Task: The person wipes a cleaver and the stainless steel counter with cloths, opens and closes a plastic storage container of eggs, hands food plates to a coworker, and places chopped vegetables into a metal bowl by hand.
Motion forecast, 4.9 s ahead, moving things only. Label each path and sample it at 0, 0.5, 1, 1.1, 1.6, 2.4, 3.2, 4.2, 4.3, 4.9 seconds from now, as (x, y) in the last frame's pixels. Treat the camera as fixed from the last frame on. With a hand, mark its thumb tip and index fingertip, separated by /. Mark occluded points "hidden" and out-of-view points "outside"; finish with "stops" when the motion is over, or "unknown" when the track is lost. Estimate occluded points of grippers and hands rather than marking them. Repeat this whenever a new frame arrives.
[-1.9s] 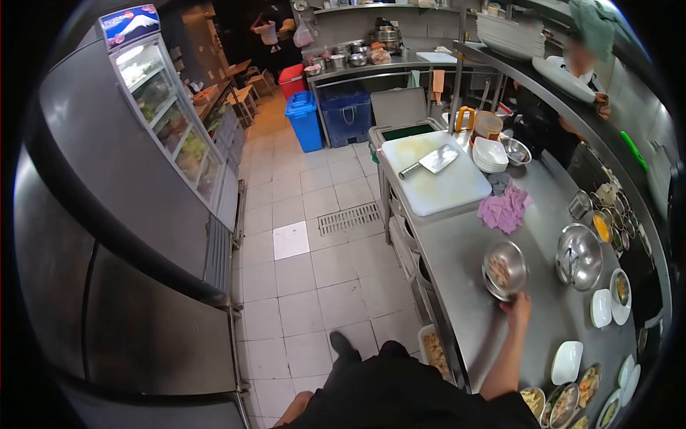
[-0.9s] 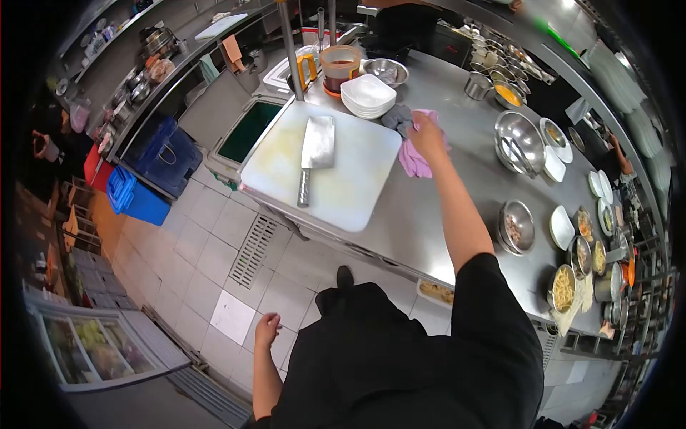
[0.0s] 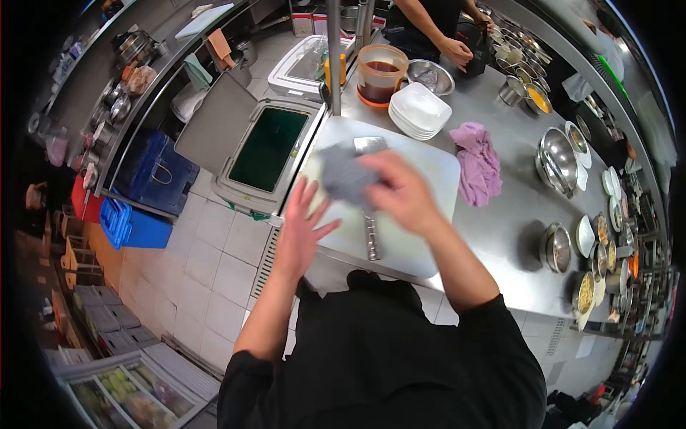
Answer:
gray cloth: (347, 175) (288, 138) (305, 167) (302, 173) (228, 210) (266, 167) (241, 206) (222, 163) (206, 156) (202, 181)
steel cleaver: (371, 212) (367, 178) (372, 177) (371, 182) (406, 270) (245, 211) (245, 133) (220, 197) (225, 185) (266, 163)
left hand: (294, 212)/(305, 188) (267, 134)/(262, 120) (284, 183)/(290, 170) (279, 189)/(286, 177) (215, 211)/(221, 207) (238, 176)/(239, 155) (200, 191)/(209, 185) (197, 153)/(195, 151) (187, 153)/(184, 151) (189, 185)/(186, 180)
right hand: (373, 189)/(365, 163) (349, 233)/(362, 208) (363, 227)/(368, 202) (360, 234)/(369, 209) (386, 294)/(384, 300) (232, 231)/(240, 220) (237, 172)/(242, 166) (224, 233)/(225, 217) (238, 229)/(231, 205) (285, 200)/(266, 193)

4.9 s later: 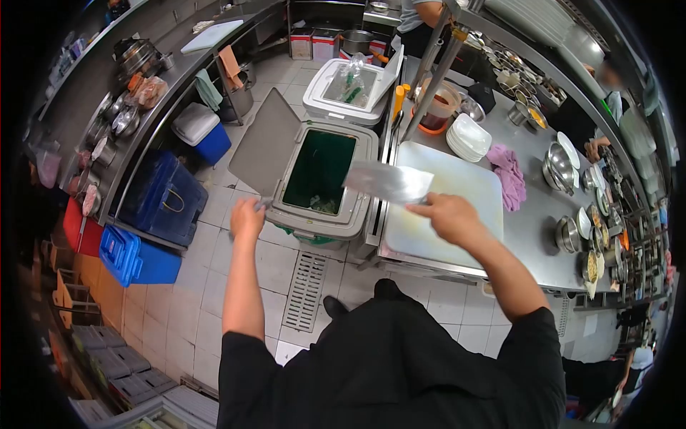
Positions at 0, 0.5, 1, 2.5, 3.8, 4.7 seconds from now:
gray cloth: (260, 205) (291, 308) (290, 274) (542, 268) (513, 233) (562, 283)
left hand: (265, 207)/(258, 203) (285, 299)/(278, 297) (288, 267)/(282, 265) (555, 281)/(559, 278) (535, 248)/(537, 236) (565, 297)/(571, 294)
right hand: (434, 215)/(409, 210) (410, 161)/(407, 155) (367, 201)/(358, 191) (507, 356)/(504, 356) (529, 328)/(526, 328) (522, 370)/(520, 369)

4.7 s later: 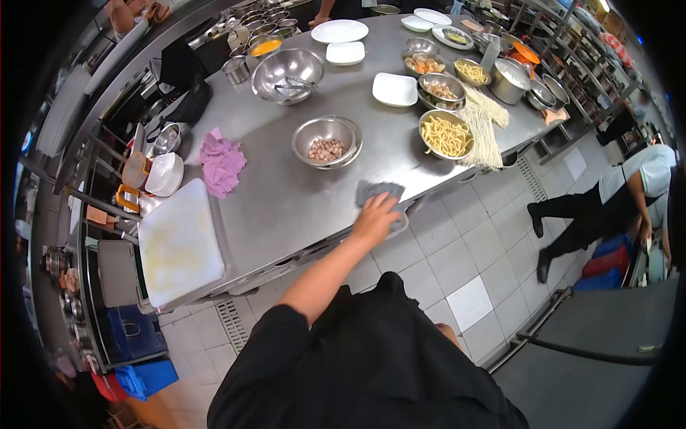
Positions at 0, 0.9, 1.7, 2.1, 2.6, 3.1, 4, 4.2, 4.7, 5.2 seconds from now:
gray cloth: (382, 204) (248, 232) (239, 234) stops
small empty metal bowl: (421, 47) (421, 47) (421, 47) (424, 44) (508, 86) (567, 185) (597, 80) (587, 52) (562, 20) hidden
left hand: (386, 226)/(396, 216) (264, 184)/(257, 180) (326, 225)/(322, 231) (408, 287)/(406, 294) (409, 243)/(405, 248) (486, 203)/(481, 208) (531, 144)/(528, 148) (534, 128)/(531, 132) (543, 126)/(541, 130) (552, 166)/(551, 171)
right hand: (433, 327)/(432, 326) (466, 280)/(469, 281) (452, 40)/(452, 40) (439, 40)/(441, 44) (526, 90)/(527, 99) (575, 195)/(574, 200) (602, 91)/(601, 93) (591, 61)/(589, 61) (564, 25)/(562, 24) (580, 61)/(577, 60)

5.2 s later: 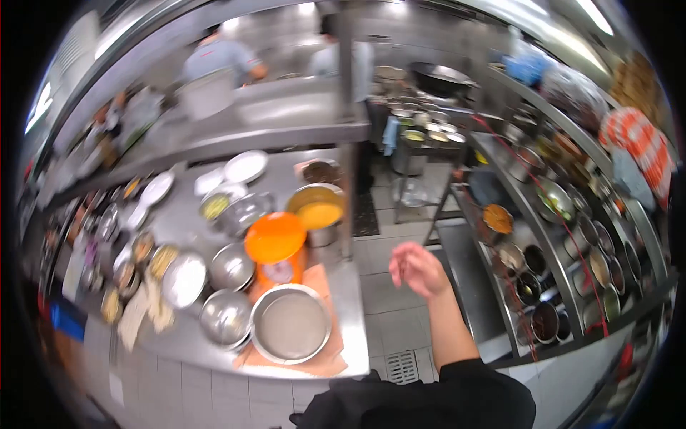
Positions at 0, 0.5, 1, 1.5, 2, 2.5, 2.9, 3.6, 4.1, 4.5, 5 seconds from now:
left hand: (279, 413)/(280, 416) outside outside outside (97, 409)/(101, 413) (94, 399)/(98, 401) (83, 384)/(86, 385) unknown
right hand: (412, 257)/(398, 252) (197, 400)/(202, 403) (159, 382)/(161, 385) (100, 362)/(102, 363) (122, 358)/(124, 359) (87, 331)/(89, 332) (66, 317)/(68, 319) (59, 318)/(59, 318) unknown

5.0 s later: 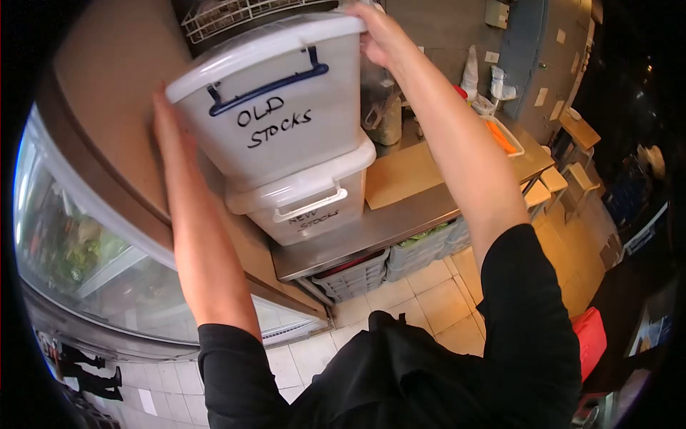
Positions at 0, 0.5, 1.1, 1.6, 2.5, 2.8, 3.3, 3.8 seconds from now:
white plastic storage box labeled OLD STOCKS: (274, 116) (317, 171) (526, 306) (484, 274) (502, 195) (502, 195) (502, 195) hidden
white plastic storage box lid: (263, 45) (221, 53) (571, 230) (499, 190) (484, 132) (528, 113) (523, 108) (480, 132)
left hand: (157, 89)/(168, 85) (88, 136)/(130, 101) (508, 304)/(459, 158) (445, 249)/(418, 220) (476, 189)/(440, 163) (473, 120)/(468, 111) (478, 138)/(470, 137) (469, 187)/(462, 189)
right hand: (350, 6)/(340, 17) outside/(504, 4) (665, 235)/(666, 226) (555, 226)/(555, 221) (537, 137)/(528, 130) (555, 99)/(540, 86) (552, 118)/(534, 103) (522, 137)/(512, 132)

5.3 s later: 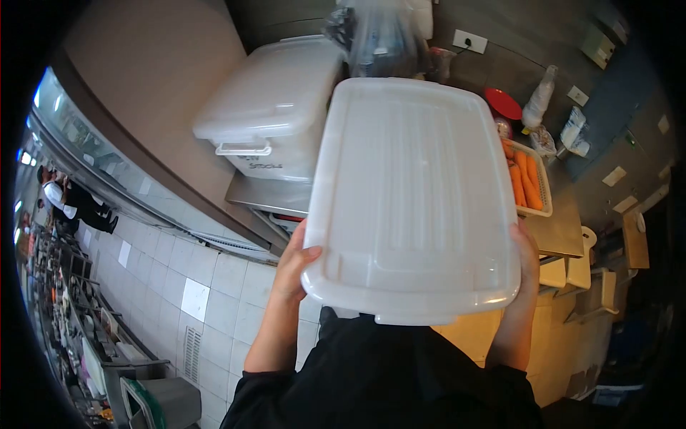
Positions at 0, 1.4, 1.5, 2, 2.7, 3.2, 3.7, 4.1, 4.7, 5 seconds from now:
white plastic storage box labeled OLD STOCKS: (413, 220) (292, 283) (294, 301) (584, 298) (601, 224) (575, 192) (575, 192) hidden hidden hidden
white plastic storage box lid: (413, 198) (401, 237) (418, 241) (583, 300) (594, 192) (592, 187) (592, 187) hidden hidden hidden
left hand: (317, 249)/(319, 216) (247, 267)/(261, 246) (251, 276)/(265, 254) (536, 321)/(543, 297) (593, 197)/(586, 198) (425, 275)/(423, 283) (300, 353)/(302, 361) (257, 362)/(268, 368) (211, 356)/(221, 360) (185, 356)/(193, 363)
right hand: (514, 229)/(504, 211) (473, 326)/(483, 303) (495, 345)/(501, 323) (605, 370)/(601, 358) (627, 220)/(623, 223) (630, 197)/(632, 195) (359, 256)/(358, 253) (322, 283)/(328, 284) (169, 253)/(171, 254) (170, 264)/(174, 264)

